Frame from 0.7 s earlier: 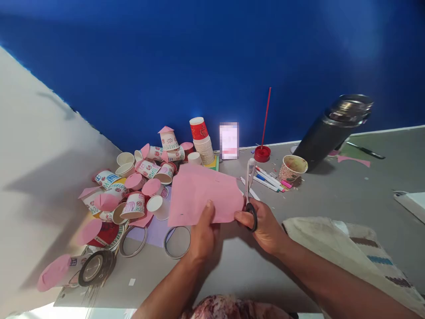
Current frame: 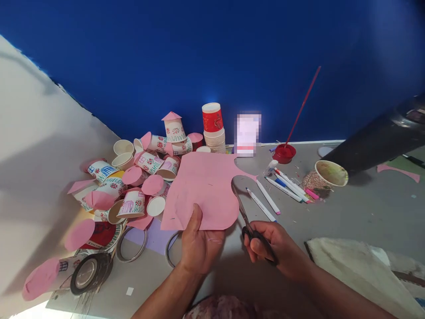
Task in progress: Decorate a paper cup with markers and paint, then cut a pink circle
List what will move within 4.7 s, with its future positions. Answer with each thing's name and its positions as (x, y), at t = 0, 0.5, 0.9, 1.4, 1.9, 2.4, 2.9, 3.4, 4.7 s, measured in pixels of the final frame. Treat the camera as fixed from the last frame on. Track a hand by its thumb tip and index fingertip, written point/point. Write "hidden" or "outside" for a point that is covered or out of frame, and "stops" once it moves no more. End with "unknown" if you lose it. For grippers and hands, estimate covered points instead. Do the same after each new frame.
black-handled scissors: (250, 231) (250, 231) (250, 230) (250, 232) (250, 233) (250, 236) (250, 240) (250, 240) (252, 242)
left hand: (195, 201)/(197, 187) (196, 202)/(197, 187) (196, 200)/(197, 185) (195, 198)/(196, 184) (191, 197)/(196, 184) (192, 197)/(189, 182) (192, 199)/(190, 185) (196, 202)/(196, 192) (198, 206)/(199, 197)
right hand: (250, 241)/(251, 249) (246, 241)/(251, 248) (245, 242)/(253, 249) (241, 246)/(254, 251) (242, 249)/(259, 255) (244, 252)/(260, 257) (244, 256)/(259, 262) (246, 259)/(259, 262) (246, 264)/(262, 264)

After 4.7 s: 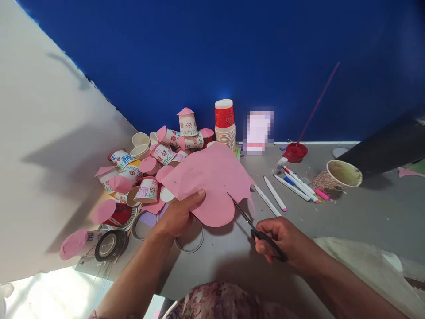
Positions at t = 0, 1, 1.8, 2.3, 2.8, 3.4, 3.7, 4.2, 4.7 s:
pink paper sheet: (211, 180) (214, 182) (219, 185) (222, 187) (225, 188) (230, 193) (231, 193) (231, 187) (244, 189)
right hand: (249, 247)/(263, 252) (251, 251)/(267, 252) (252, 256)/(269, 252) (252, 257)/(273, 252) (252, 260)/(271, 254) (252, 260)/(270, 258) (253, 260)/(272, 257) (249, 249)/(268, 249) (249, 247)/(269, 246)

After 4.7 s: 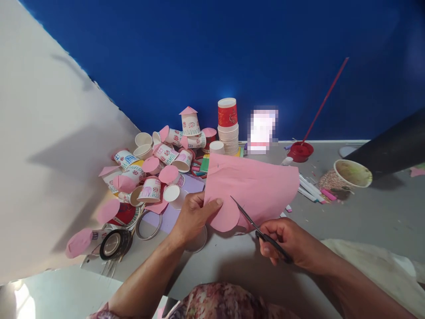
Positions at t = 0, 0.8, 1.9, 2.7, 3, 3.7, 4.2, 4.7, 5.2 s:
black-handled scissors: (259, 232) (260, 235) (265, 235) stops
pink paper sheet: (248, 189) (255, 192) (263, 195) (255, 198) (256, 204) (255, 213) (253, 223) (249, 231) (247, 235)
left hand: (225, 200)/(221, 210) (225, 202)/(216, 214) (232, 205)/(219, 216) (234, 206)/(226, 214) (236, 206)/(222, 214) (236, 208)/(220, 212) (235, 214)/(218, 214) (234, 217)/(217, 216) (237, 217)/(220, 216)
right hand: (254, 248)/(274, 247) (254, 251)/(274, 253) (258, 258)/(281, 256) (262, 260)/(279, 259) (261, 261)/(284, 258) (259, 259)/(277, 257) (261, 259)/(277, 259) (261, 260)/(277, 258) (260, 260)/(281, 255)

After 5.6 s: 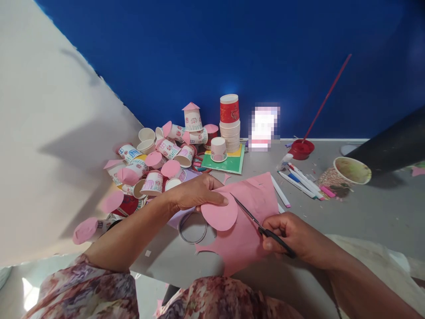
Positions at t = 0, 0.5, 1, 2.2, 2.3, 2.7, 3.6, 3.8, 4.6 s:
black-handled scissors: (262, 229) (263, 226) (256, 223) stops
pink paper circle: (220, 211) (223, 208) (223, 203) stops
left hand: (231, 204)/(217, 207) (231, 202)/(219, 204) (229, 194)/(226, 200) (230, 192)/(226, 200) (230, 192)/(226, 200) (230, 193)/(225, 201) (230, 193)/(223, 202) stops
right hand: (257, 249)/(275, 249) (259, 241)/(274, 248) (254, 230)/(264, 243) (258, 229)/(267, 245) (257, 229)/(266, 244) (257, 228)/(267, 245) (255, 229)/(266, 244) stops

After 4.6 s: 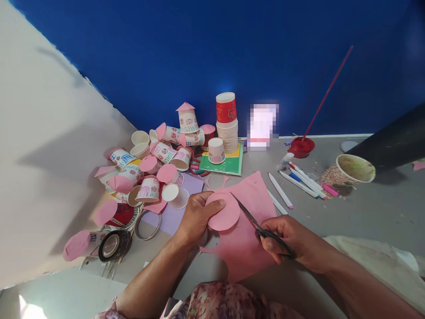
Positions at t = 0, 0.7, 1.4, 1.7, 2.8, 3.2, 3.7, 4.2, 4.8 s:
pink paper circle: (222, 211) (225, 214) (227, 215) (224, 215) (222, 223) (221, 224) (223, 218) (226, 200) (227, 201)
left hand: (229, 201)/(223, 210) (225, 195)/(220, 210) (225, 196)/(218, 214) (227, 197)/(216, 214) (225, 200)/(215, 217) (225, 201)/(213, 219) (225, 197)/(215, 212) (229, 192)/(223, 203) (227, 193)/(227, 196)
right hand: (260, 241)/(273, 251) (261, 241)/(274, 255) (261, 240)/(272, 256) (262, 243)/(272, 254) (261, 251)/(270, 254) (258, 253)/(272, 256) (262, 248)/(275, 253) (266, 233)/(271, 245) (263, 230)/(270, 244)

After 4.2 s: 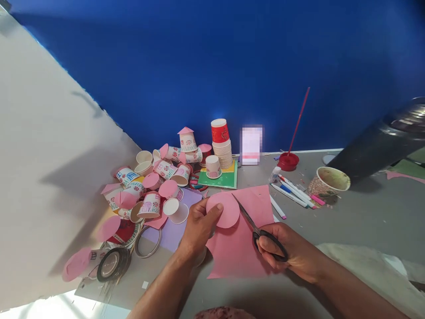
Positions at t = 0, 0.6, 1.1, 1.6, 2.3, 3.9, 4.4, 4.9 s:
black-handled scissors: (257, 232) (258, 231) (258, 233) (259, 231) (257, 232) (263, 221) stops
pink paper circle: (223, 210) (224, 211) (223, 212) (225, 212) hidden (233, 208) stops
left hand: (225, 203)/(221, 213) (224, 204)/(225, 208) (225, 206)/(225, 210) (227, 203)/(226, 204) unknown
right hand: (258, 238)/(267, 254) (256, 236)/(266, 253) (259, 240)/(268, 253) (259, 239)/(268, 253) (256, 239)/(266, 251) (263, 225)/(272, 238) (262, 227)/(272, 239) (261, 228)/(271, 239)

